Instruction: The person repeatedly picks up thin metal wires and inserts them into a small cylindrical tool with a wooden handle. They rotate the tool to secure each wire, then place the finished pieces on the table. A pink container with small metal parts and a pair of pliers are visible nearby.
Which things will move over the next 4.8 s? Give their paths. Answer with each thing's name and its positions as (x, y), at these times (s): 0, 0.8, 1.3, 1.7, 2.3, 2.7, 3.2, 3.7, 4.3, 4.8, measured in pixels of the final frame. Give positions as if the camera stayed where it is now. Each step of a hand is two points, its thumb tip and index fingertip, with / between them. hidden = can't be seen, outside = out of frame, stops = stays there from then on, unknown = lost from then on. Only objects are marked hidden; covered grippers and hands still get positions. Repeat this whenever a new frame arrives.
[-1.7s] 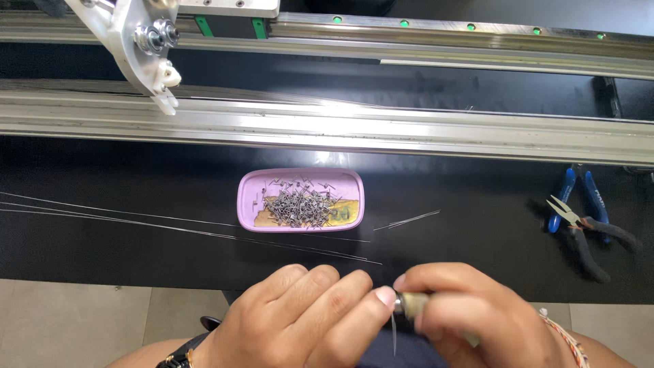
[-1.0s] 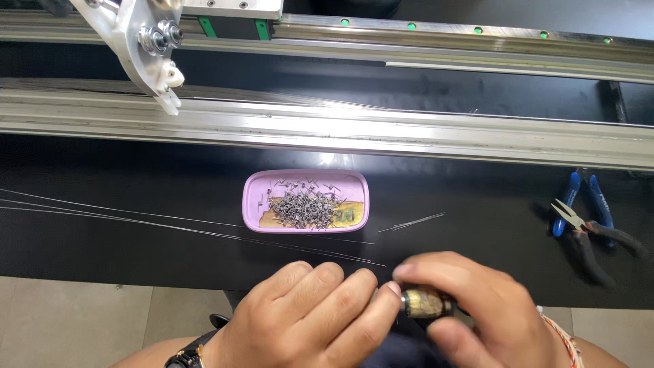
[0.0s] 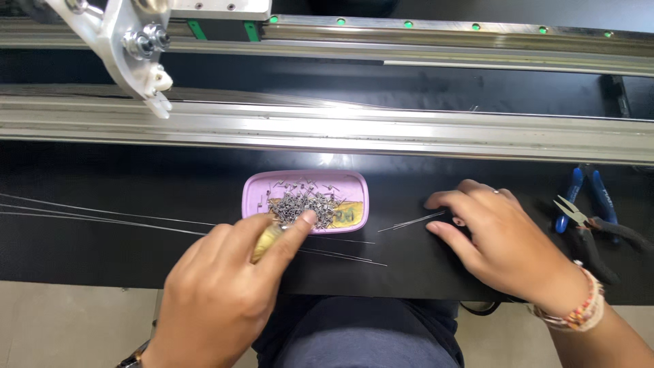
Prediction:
wooden-handled mandrel with metal pin: (268, 241) (364, 323) (392, 356) (386, 337) (370, 333) (363, 315) (364, 303) hidden hidden (328, 277)
short cylindrical wooden winding tool: hidden hidden hidden (453, 340) (421, 330) (417, 320) (416, 308) (417, 306) (411, 298) (465, 250)
short thin metal wire: hidden (417, 301) (418, 309) (393, 287) (395, 282) (374, 301) hidden hidden (389, 310) (357, 269)
left hand: (276, 243)/(312, 218) (385, 345)/(395, 283) (404, 361)/(406, 338) (391, 347)/(389, 317) (386, 341)/(379, 312) (378, 311)/(382, 309) (373, 308)/(379, 298) (371, 299)/(377, 293) (379, 292)/(377, 285) (347, 281)/(348, 276)
right hand: (435, 229)/(430, 207) (454, 247)/(443, 253) (451, 261)/(435, 273) (463, 348)/(454, 326) (424, 339)/(427, 293) (452, 348)/(416, 322) (449, 326)/(412, 317) (444, 337)/(401, 289) (435, 327)/(423, 320) (461, 260)/(455, 242)

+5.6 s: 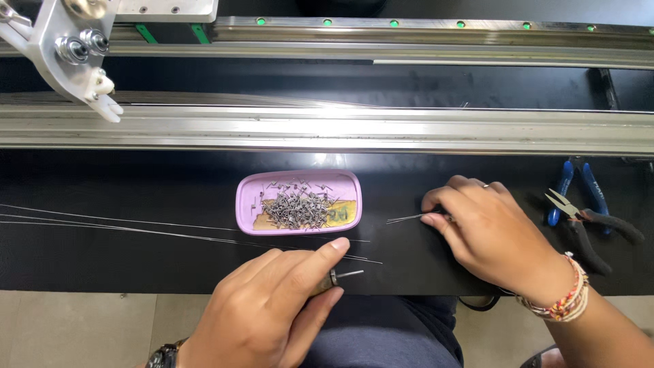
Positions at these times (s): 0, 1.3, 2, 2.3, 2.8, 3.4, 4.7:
wooden-handled mandrel with metal pin: (325, 282) (392, 350) (378, 331) (366, 329) hidden hidden (354, 280)
short cylindrical wooden winding tool: hidden hidden (434, 331) (418, 324) (405, 309) (408, 300) (431, 264)
short thin metal wire: (408, 218) (407, 299) (385, 283) (386, 284) (366, 289) (382, 323) (362, 274)
left hand: (333, 285)/(339, 243) (402, 353)/(405, 332) (391, 337)/(386, 306) (383, 338)/(378, 307) (369, 306)/(374, 299) (365, 299)/(369, 287) (357, 294)/(347, 274)
right hand: (427, 217)/(428, 209) (434, 287)/(425, 289) (443, 347)/(425, 298) (424, 339)/(433, 298) (416, 348)/(408, 303) (434, 330)/(419, 329) (436, 284)/(414, 254)

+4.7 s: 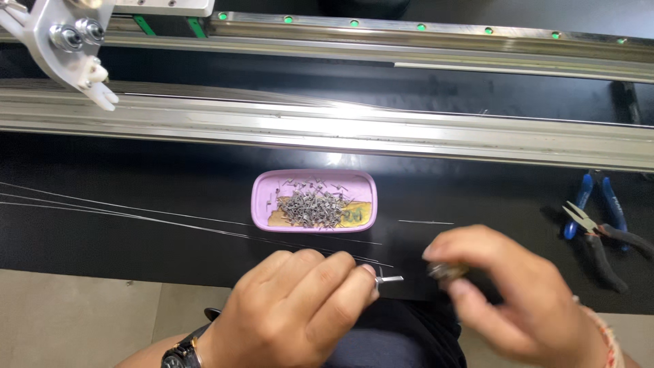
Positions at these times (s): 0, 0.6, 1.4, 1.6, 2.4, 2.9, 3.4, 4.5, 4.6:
wooden-handled mandrel with metal pin: (372, 280) (331, 242) (392, 346) (396, 350) (394, 333) (382, 334) hidden hidden hidden
short cylindrical wooden winding tool: (448, 270) hidden hidden hidden (456, 339) (427, 333) (415, 325) (426, 304) (427, 305)
short thin metal wire: hidden (420, 225) (428, 295) (426, 298) (398, 280) (395, 292) (380, 295) (397, 284) (391, 279)
left hand: (375, 295)/(365, 274) (316, 247)/(328, 220) (414, 361)/(419, 317) (415, 359)/(418, 332) (402, 341)/(398, 310) (391, 341)/(385, 309) (375, 321)/(384, 304) (383, 302)/(383, 291) (392, 296)/(390, 291)
right hand: (451, 290)/(430, 259) (445, 225)/(446, 228) (452, 285)/(440, 284) (445, 287)/(440, 287) (467, 342)/(451, 304) (426, 355)/(426, 294) outside/(428, 353) (437, 325)/(420, 301) (452, 310)/(416, 284)

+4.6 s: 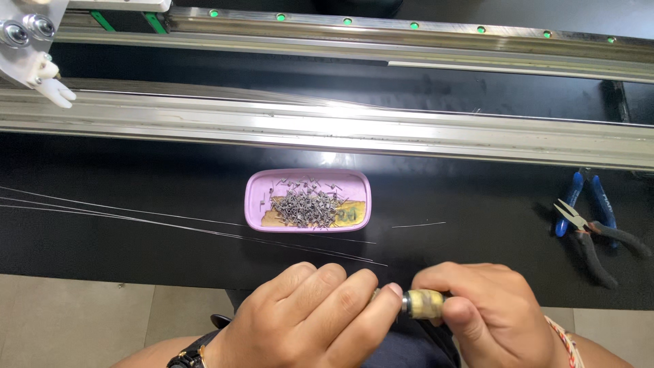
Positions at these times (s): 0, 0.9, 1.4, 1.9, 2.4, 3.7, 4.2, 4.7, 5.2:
wooden-handled mandrel with metal pin: hidden (314, 262) (289, 256) (337, 331) outside outside outside hidden hidden
short cylindrical wooden winding tool: (425, 304) hidden hidden hidden hidden outside (439, 360) (437, 344) (429, 329)
short thin metal wire: (390, 279) (343, 246) hidden hidden hidden hidden hidden hidden hidden
short thin metal wire: (420, 224) (420, 224) (443, 281) (474, 344) outside (438, 337) outside outside outside
left hand: (391, 295)/(388, 290) (328, 277)/(343, 261) (284, 260)/(286, 221) (362, 341)/(369, 284) outside/(433, 333) outside/(416, 348) outside/(402, 342) (395, 365)/(398, 337) (394, 333)/(395, 325)
right hand: (450, 307)/(414, 283) (468, 261)/(453, 230) (460, 314)/(466, 265) (504, 313)/(487, 310) (474, 289)/(461, 292) (484, 357)/(461, 332) outside/(443, 367) outside outside/(437, 363)

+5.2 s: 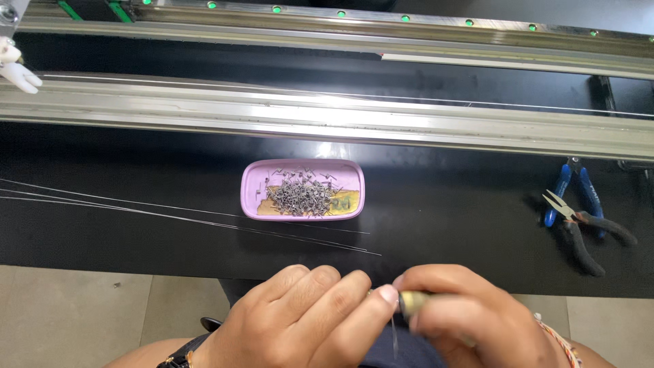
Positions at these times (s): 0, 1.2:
short cylindrical wooden winding tool: (416, 304) (429, 291)
short thin metal wire: (394, 333) (392, 281)
left hand: (381, 301)/(381, 293) (379, 287)/(378, 283)
right hand: (441, 340)/(423, 335) (436, 309)/(425, 261)

